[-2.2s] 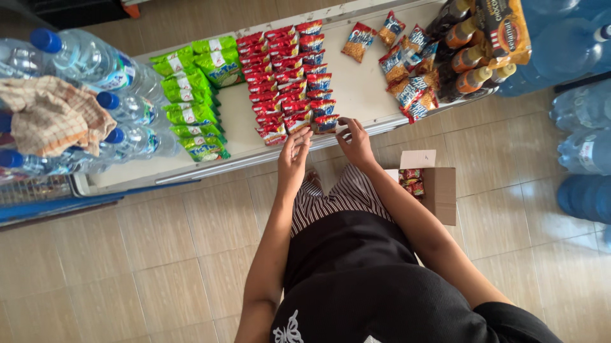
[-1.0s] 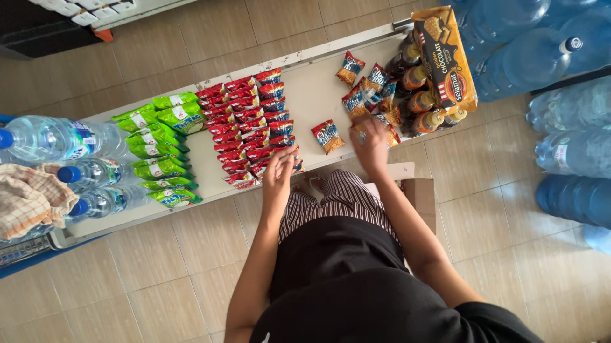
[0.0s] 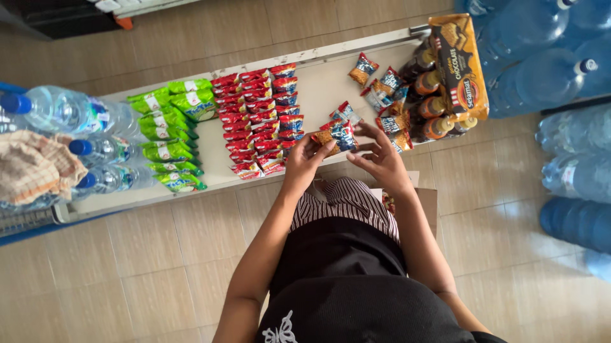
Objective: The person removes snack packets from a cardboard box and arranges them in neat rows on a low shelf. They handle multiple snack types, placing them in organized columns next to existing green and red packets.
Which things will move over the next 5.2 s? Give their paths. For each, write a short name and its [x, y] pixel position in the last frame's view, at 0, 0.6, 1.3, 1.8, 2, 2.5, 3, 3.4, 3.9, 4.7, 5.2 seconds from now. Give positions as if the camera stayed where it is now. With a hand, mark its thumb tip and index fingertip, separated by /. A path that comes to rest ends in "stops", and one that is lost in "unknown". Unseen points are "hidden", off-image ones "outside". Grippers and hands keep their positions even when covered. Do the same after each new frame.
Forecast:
red, blue and orange snack packet: [336, 136] [315, 89] [300, 76] [305, 73] stops
red, blue and orange snack packet: [346, 114] [346, 114] [346, 114] [346, 114] [346, 114] [350, 122] [319, 132] [303, 135] [316, 100] [302, 88] [303, 89]
left hand: [331, 144]/[329, 134] [273, 146]/[272, 131] [254, 152]/[255, 139] [268, 144]/[271, 131] [272, 141]/[274, 127] [302, 135]/[305, 124] [319, 140]/[316, 133] [310, 141]/[301, 129] [284, 136]/[283, 122] [265, 154]/[268, 144] [271, 156]/[275, 146]
right hand: [349, 159]/[359, 125] [318, 94]/[322, 81] [301, 78]/[310, 69] [312, 86]/[321, 74] [336, 97]/[345, 84] [347, 131]/[362, 121] [327, 154]/[320, 145] [329, 145]/[337, 119] [319, 106]/[327, 98] [306, 95]/[312, 84] [308, 94]/[314, 83]

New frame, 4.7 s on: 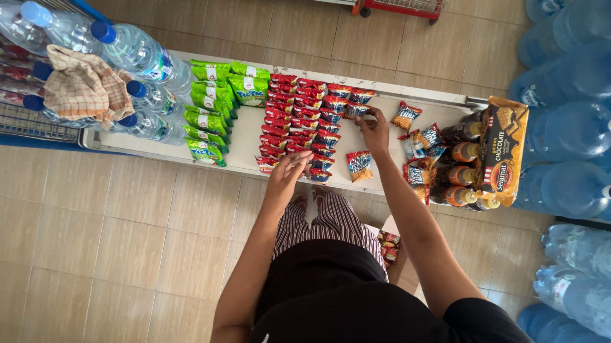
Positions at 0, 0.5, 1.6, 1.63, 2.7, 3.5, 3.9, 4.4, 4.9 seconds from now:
red, blue and orange snack packet: [406, 115] [406, 115] [397, 119] [394, 120] [379, 158] [382, 164] [377, 165] [376, 165] [372, 163]
left hand: [303, 160]/[309, 151] [308, 163]/[314, 155] [332, 153]/[337, 146] [332, 153]/[337, 146] [380, 163]/[379, 148] [381, 165]/[381, 153] [378, 165]/[378, 152] [378, 166]/[378, 153] [373, 165]/[373, 150]
right hand: [357, 118]/[365, 110] [358, 118]/[368, 110] [396, 128]/[398, 106] [394, 130]/[395, 109] [399, 184]/[409, 171] [384, 185]/[394, 174] [379, 185]/[391, 174] [378, 185]/[388, 174] [367, 181]/[381, 167]

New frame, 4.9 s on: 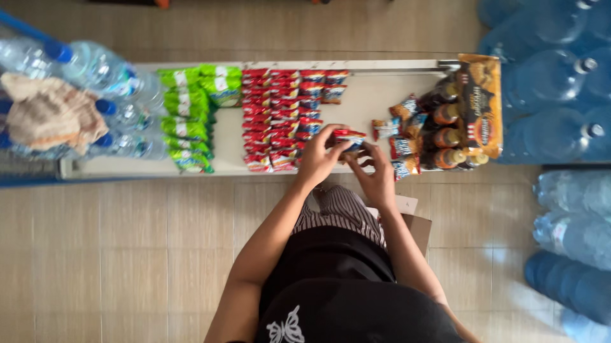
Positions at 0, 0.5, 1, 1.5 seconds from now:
red, blue and orange snack packet: [348, 141] [293, 138] [259, 152] [270, 147]
left hand: [350, 143]/[347, 129] [278, 140]/[271, 125] [133, 160]/[87, 163] [150, 167]/[109, 173]
right hand: [348, 159]/[359, 144] [290, 152]/[303, 146] [261, 166]/[271, 156] [269, 161]/[278, 147]

